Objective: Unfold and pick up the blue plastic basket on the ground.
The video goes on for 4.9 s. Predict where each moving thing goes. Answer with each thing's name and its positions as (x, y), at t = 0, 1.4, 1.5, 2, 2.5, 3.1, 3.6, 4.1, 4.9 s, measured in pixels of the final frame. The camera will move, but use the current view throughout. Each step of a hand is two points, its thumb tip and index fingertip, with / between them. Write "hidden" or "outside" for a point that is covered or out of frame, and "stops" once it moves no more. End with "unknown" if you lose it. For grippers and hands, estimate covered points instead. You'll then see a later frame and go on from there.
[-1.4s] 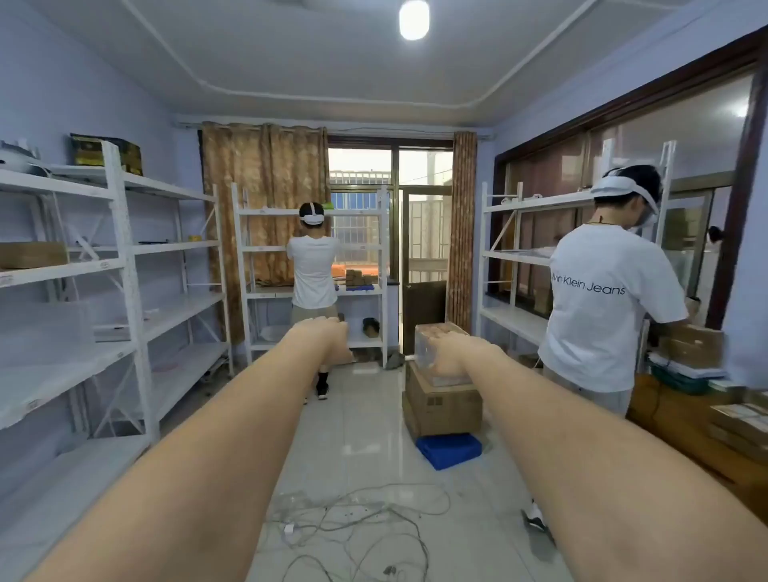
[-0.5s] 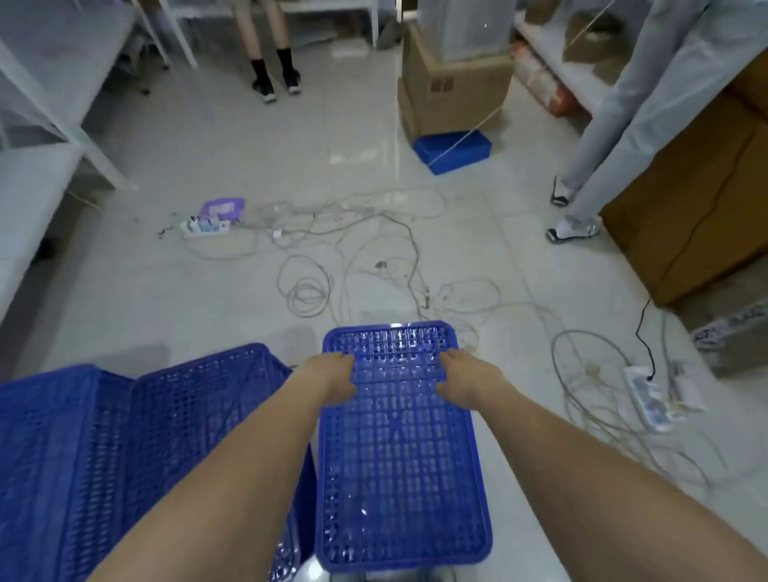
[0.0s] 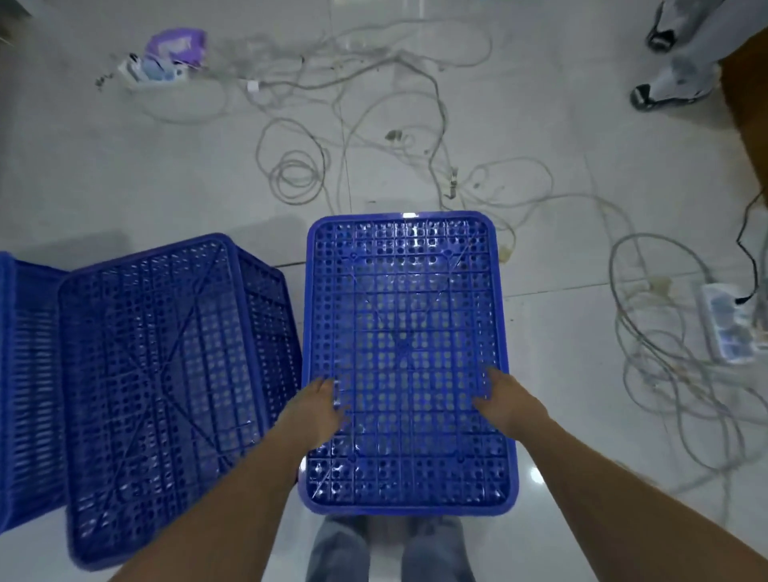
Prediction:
blue perforated plastic basket: (406, 360) (438, 354) (448, 346) (473, 357) (436, 352) (435, 353) (410, 361) (461, 351) (414, 350)
left hand: (346, 405)/(329, 370) (354, 341)/(336, 356) (372, 348)/(355, 351) (419, 321)/(399, 318) (350, 344)/(351, 335) (347, 358)/(338, 357) (311, 372)/(314, 374) (414, 327)/(414, 343) (331, 354)/(320, 351)
right hand: (471, 394)/(489, 361) (520, 324)/(532, 339) (508, 329)/(524, 349) (402, 358)/(403, 353) (354, 364)/(354, 353) (491, 341)/(506, 343) (467, 354)/(469, 343) (412, 355)/(421, 347) (498, 355)/(509, 336)

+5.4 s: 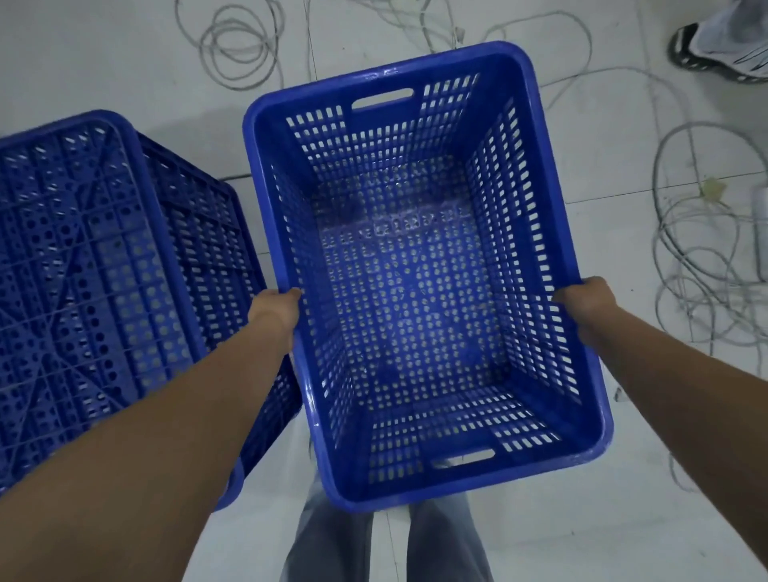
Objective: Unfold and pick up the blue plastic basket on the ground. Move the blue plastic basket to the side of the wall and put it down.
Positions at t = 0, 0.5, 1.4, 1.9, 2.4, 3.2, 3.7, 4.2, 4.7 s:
blue perforated plastic basket: (422, 278) (414, 295) (434, 301) (435, 301) (433, 304) (455, 354) hidden hidden hidden
left hand: (296, 285)/(286, 291) (314, 348)/(318, 357) (375, 397)/(384, 424) (269, 254)/(236, 249) (274, 254)/(259, 268) outside unknown
right hand: (550, 302)/(562, 298) (547, 236)/(546, 229) (512, 196)/(529, 175) (612, 294)/(631, 307) (613, 340)/(616, 345) outside unknown

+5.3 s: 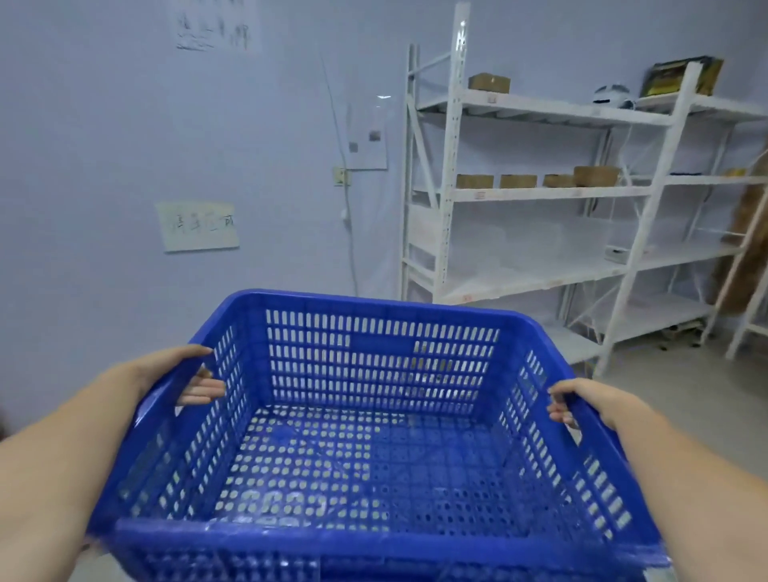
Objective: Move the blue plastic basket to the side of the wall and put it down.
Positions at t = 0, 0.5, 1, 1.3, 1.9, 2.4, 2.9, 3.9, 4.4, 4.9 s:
blue perforated plastic basket: (378, 438) (274, 387) (277, 326) (264, 313) (237, 292) (254, 290) (262, 321) (272, 386) (273, 383) (277, 367)
left hand: (214, 357)/(210, 379) (126, 367)/(120, 385) (134, 333)/(131, 343) (134, 328)/(133, 336) (155, 307)/(153, 309) (177, 319)/(178, 319) (197, 370)/(198, 367) (219, 417)/(218, 424) (222, 413)/(224, 419) (237, 398)/(237, 404)
right hand: (552, 398)/(560, 407) (422, 354)/(426, 356) (379, 314)/(381, 312) (361, 299)/(364, 299) (336, 289)/(336, 291) (329, 297)/(331, 300) (331, 340)/(331, 341) (335, 401)/(337, 403) (330, 396)/(330, 398) (317, 387)/(318, 390)

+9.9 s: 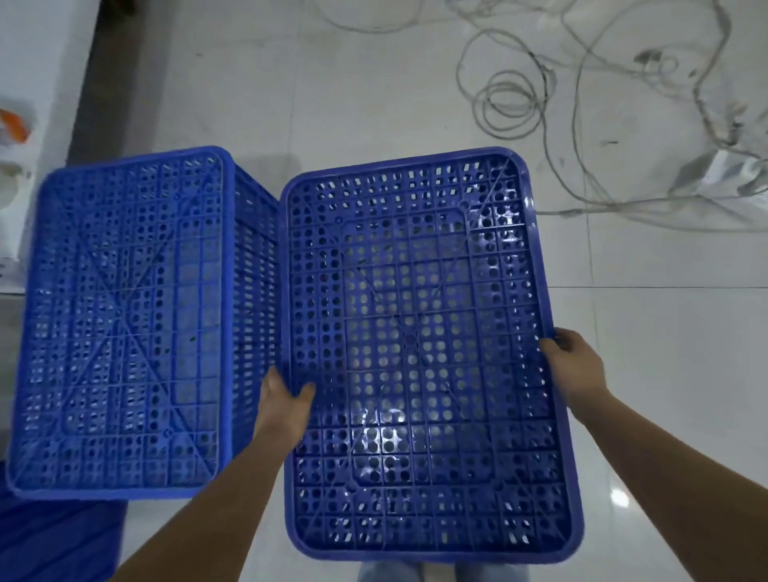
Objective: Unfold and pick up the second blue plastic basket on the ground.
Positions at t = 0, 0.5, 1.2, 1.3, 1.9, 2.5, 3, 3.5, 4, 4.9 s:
dark blue perforated plastic basket: (418, 354) (423, 362) (517, 340) (521, 339) (567, 328) (521, 337) (512, 337) (438, 333) (499, 316) (504, 299)
left hand: (309, 380)/(267, 364) (306, 336)/(287, 352) (382, 321)/(394, 335) (388, 321)/(402, 333) (471, 267)/(472, 257) (431, 303)/(411, 287) (459, 353)/(406, 295) (380, 337)/(328, 299) (427, 256)/(395, 251) (415, 379)/(407, 374)
right hand: (542, 339)/(554, 329) (544, 323)/(550, 333) (682, 268)/(697, 280) (682, 268)/(699, 283) (478, 272)/(478, 279) (467, 304)/(465, 293) (632, 332)/(642, 337) (557, 329)/(568, 330) (525, 330)/(562, 353) (550, 430)/(531, 415)

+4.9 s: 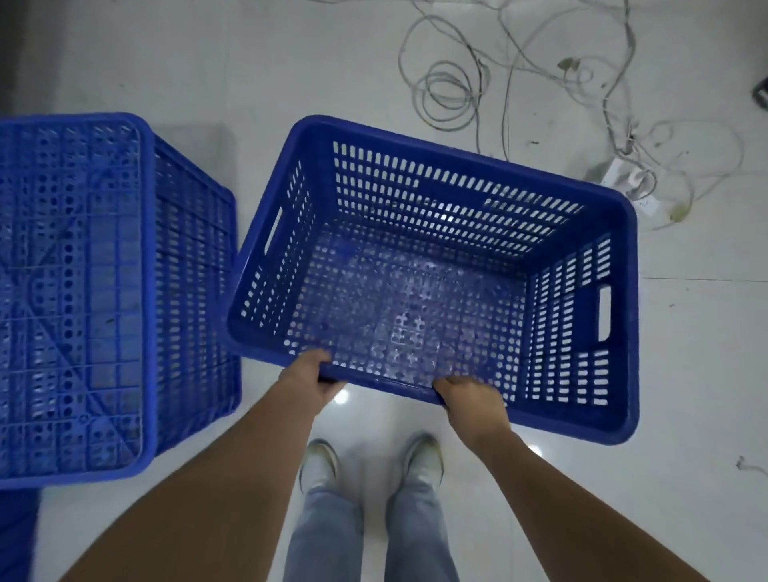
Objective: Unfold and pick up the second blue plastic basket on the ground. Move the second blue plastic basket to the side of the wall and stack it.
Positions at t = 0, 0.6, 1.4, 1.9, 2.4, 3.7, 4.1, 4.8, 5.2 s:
dark blue perforated plastic basket: (432, 282) (438, 320) (446, 332) (437, 337) (466, 373) hidden hidden hidden hidden
left hand: (337, 358)/(331, 353) (362, 435)/(358, 438) (291, 361)/(267, 362) (297, 309)/(264, 313) (255, 310)/(242, 321) unknown
right hand: (452, 398)/(439, 386) (466, 451)/(446, 418) (587, 364)/(589, 354) (602, 327)/(606, 331) (691, 350)/(701, 358) unknown

